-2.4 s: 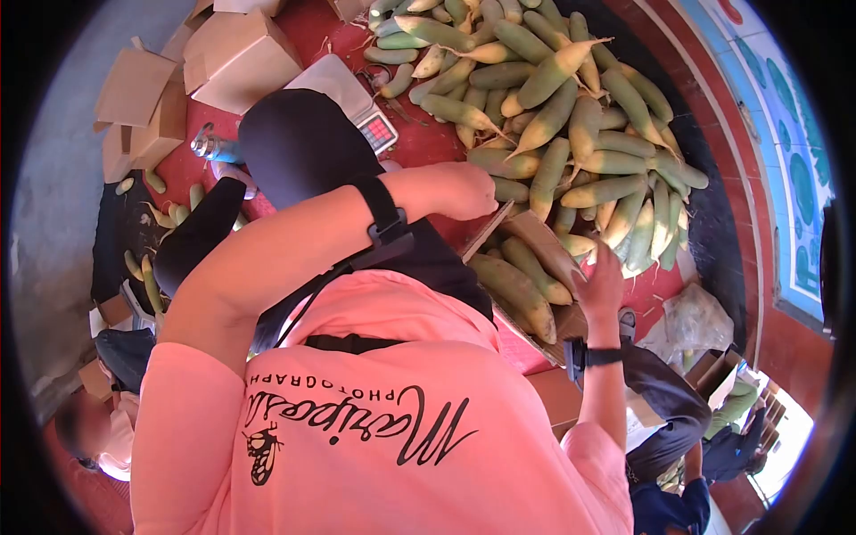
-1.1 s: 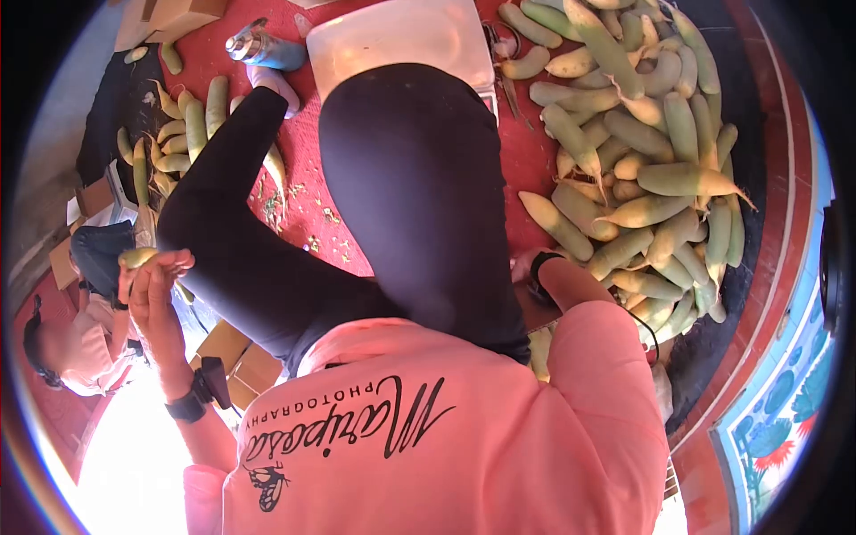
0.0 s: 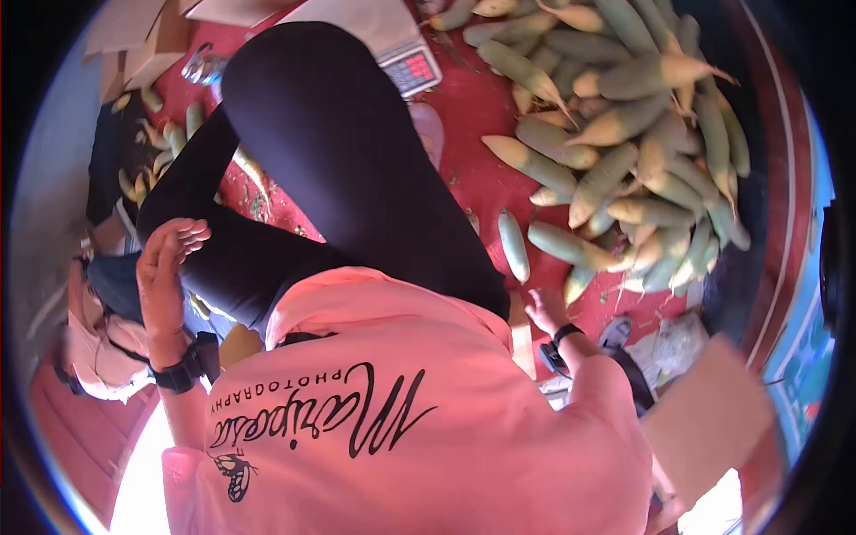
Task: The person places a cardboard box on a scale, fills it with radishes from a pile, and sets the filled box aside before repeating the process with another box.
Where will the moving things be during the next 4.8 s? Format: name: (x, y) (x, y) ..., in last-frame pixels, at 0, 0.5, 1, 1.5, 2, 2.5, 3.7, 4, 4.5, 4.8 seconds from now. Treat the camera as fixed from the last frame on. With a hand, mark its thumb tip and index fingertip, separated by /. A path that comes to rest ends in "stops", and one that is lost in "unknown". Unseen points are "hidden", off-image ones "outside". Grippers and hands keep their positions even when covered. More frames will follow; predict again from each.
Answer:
small green radish: (514, 245) (514, 245) (500, 234) (477, 215) (453, 195) (483, 199) hidden hidden hidden hidden
cardboard box: (241, 9) (241, 9) (241, 9) (241, 9) (241, 9) (241, 9) (241, 9) (241, 9) outside outside
left hand: (169, 233)/(190, 222) (183, 174)/(207, 164) (171, 233)/(188, 224) (178, 215)/(197, 211) (174, 223)/(189, 219) (152, 233)/(166, 227) (140, 205)/(131, 193) (142, 214)/(130, 200) (142, 225)/(130, 209) (140, 226)/(129, 214)
right hand: (529, 307)/(532, 291) (488, 352)/(500, 336) (500, 253)/(517, 238) (440, 233)/(446, 220) (439, 214)/(465, 205) (461, 214)/(483, 203) outside (224, 4)/outside outside outside

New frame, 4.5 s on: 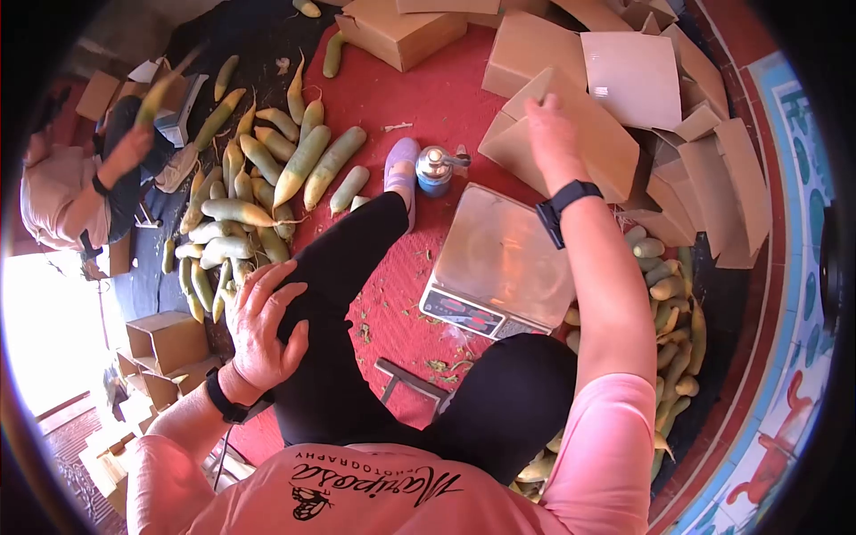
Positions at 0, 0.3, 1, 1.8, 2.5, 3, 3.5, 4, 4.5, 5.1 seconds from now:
cardboard box: (562, 139) (576, 151) (541, 258) (527, 260) (527, 260) (527, 260) (527, 260) (527, 260) (523, 261) (535, 270)
long green and yellow radish: (634, 317) (634, 317) (634, 317) (634, 317) (622, 309) (653, 324) (577, 275) (507, 262) (523, 272) (523, 272)
left hand: (301, 325)/(299, 286) (300, 326)/(296, 295) (308, 332)/(305, 305) (321, 333)/(320, 308) (315, 330)/(312, 305) (319, 334)/(320, 308) (313, 338)/(311, 311) (312, 334)/(308, 308) (320, 333)/(323, 311) (342, 337)/(344, 316)
right hand: (532, 118)/(530, 107) (605, 159)/(612, 155) (596, 349)/(604, 343) (629, 373)/(646, 365) (607, 350)/(624, 348) (656, 371)/(643, 361) (604, 344)/(620, 309) (549, 274)/(542, 241) (613, 294)/(635, 281) (620, 319)/(626, 307)

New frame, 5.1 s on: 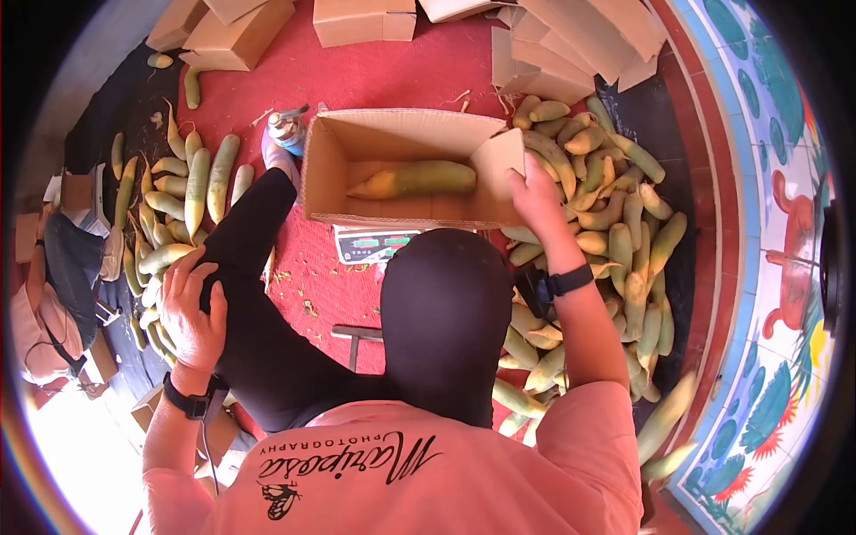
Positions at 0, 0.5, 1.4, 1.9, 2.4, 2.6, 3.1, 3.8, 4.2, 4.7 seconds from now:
long green and yellow radish: (635, 301) (620, 261) (532, 128) (342, 183) (371, 211) stops
long green and yellow radish: (551, 286) (551, 286) (551, 286) (551, 286) (551, 286) (551, 286) (551, 286) (552, 312) (563, 233) (367, 173)
left hand: (215, 286)/(210, 268) (216, 286)/(210, 267) (216, 291)/(205, 275) (202, 295)/(193, 277) (203, 293)/(196, 274) (206, 292)/(200, 272) (218, 282)/(214, 266) (216, 287)/(208, 272) (216, 289)/(208, 274) (207, 293)/(201, 277)
right hand: (508, 169)/(514, 157) (606, 249)/(624, 230) (601, 146)/(622, 89) (377, 165)/(351, 143) (425, 167)/(418, 155) (559, 140)/(551, 134) (570, 286)/(582, 268) (559, 321)/(574, 307) (608, 275)/(620, 266) (424, 164)/(421, 137)

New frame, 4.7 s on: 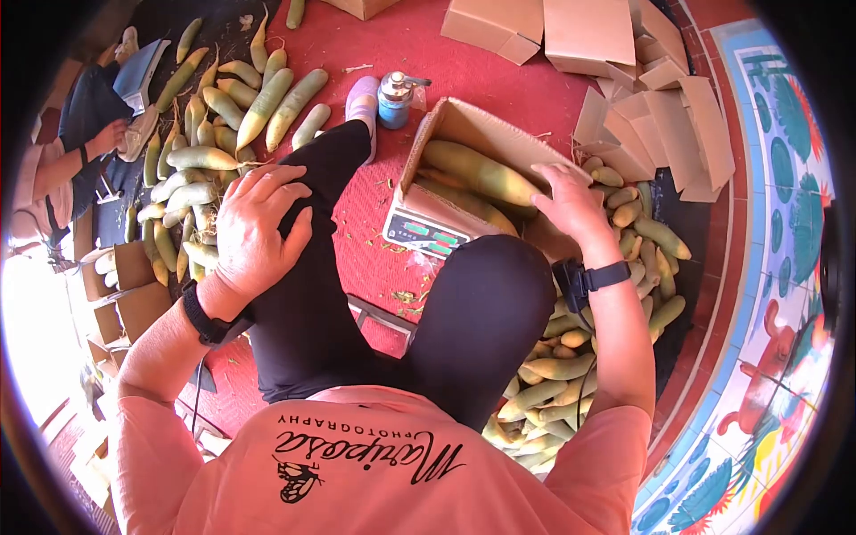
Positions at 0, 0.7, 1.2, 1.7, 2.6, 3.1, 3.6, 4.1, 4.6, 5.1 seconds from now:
long green and yellow radish: (500, 422) (500, 422) (500, 422) (500, 422) (480, 400) (623, 316) (485, 181) (480, 202) (489, 205) (489, 205)
left hand: (300, 212)/(301, 192) (310, 207)/(315, 193) (317, 204)/(324, 191) (311, 209)/(315, 193) (316, 214)/(314, 197) (309, 219)/(310, 201) (296, 215)/(295, 201) (299, 214)/(299, 199) (310, 212)/(309, 199) (312, 209)/(315, 199)
right hand: (534, 188)/(539, 165) (550, 350)/(552, 344) (461, 394)/(464, 392) (445, 408)/(449, 407) (462, 409)/(473, 406) (606, 332)/(620, 297) (517, 196)/(510, 158) (532, 242)/(527, 219) (538, 237)/(544, 229) (556, 340)/(558, 342)

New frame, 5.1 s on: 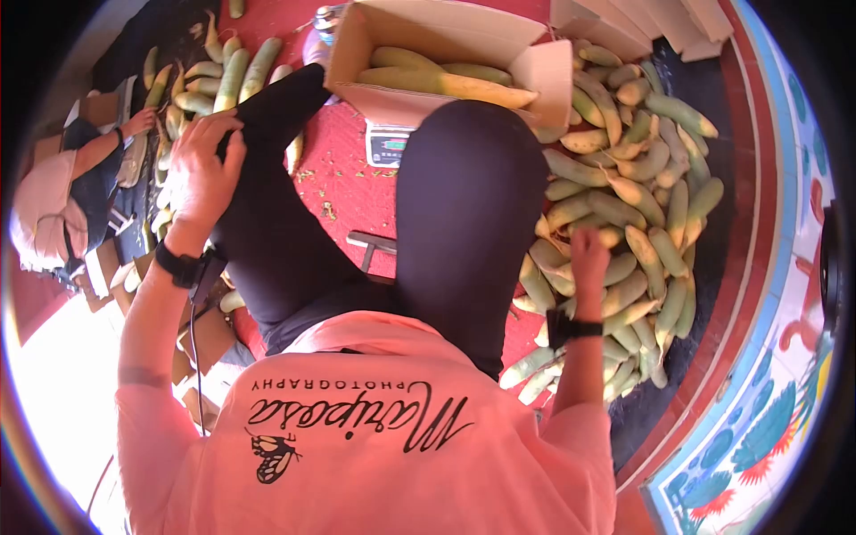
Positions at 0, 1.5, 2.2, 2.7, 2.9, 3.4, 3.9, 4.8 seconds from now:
plump green and yellow radish: (535, 284) hidden (446, 58) stops
left hand: (233, 133)/(235, 124) (238, 133)/(234, 122) (225, 139)/(221, 132) (224, 140)/(219, 131) (223, 141)/(219, 132) (226, 139)/(222, 128) (228, 139)/(226, 129) (235, 136)/(235, 126)
right hand: (576, 232)/(579, 236) (521, 298)/(533, 294) (506, 68)/(513, 45) (585, 227)/(584, 221) (560, 258)/(561, 249) (555, 259)/(557, 251) (525, 280)/(529, 270) (538, 309)/(550, 301)

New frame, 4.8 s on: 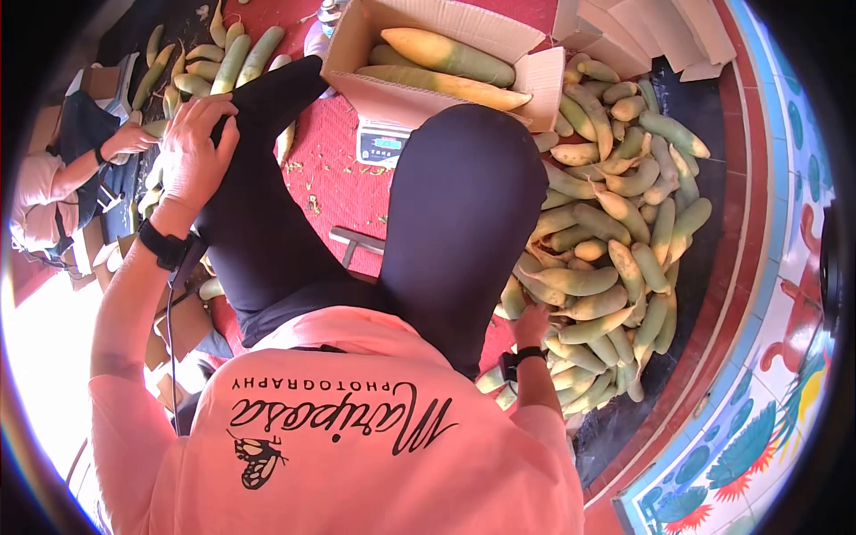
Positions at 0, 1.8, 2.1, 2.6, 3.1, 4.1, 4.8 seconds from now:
tapered green and yellow radish: hidden (665, 209) (619, 193) stops
stubby green and yellow radish: hidden (540, 275) (540, 275) (533, 274) (554, 255) (639, 201) (639, 201)
pale green and yellow radish: hidden hidden hidden hidden hidden (572, 297) (677, 213)
right hand: (516, 317)/(529, 310) (691, 245)/(683, 241) (585, 242)/(586, 244) (543, 293)/(554, 280) (549, 282)/(573, 275) (559, 274)/(582, 291) (672, 252)/(673, 253)

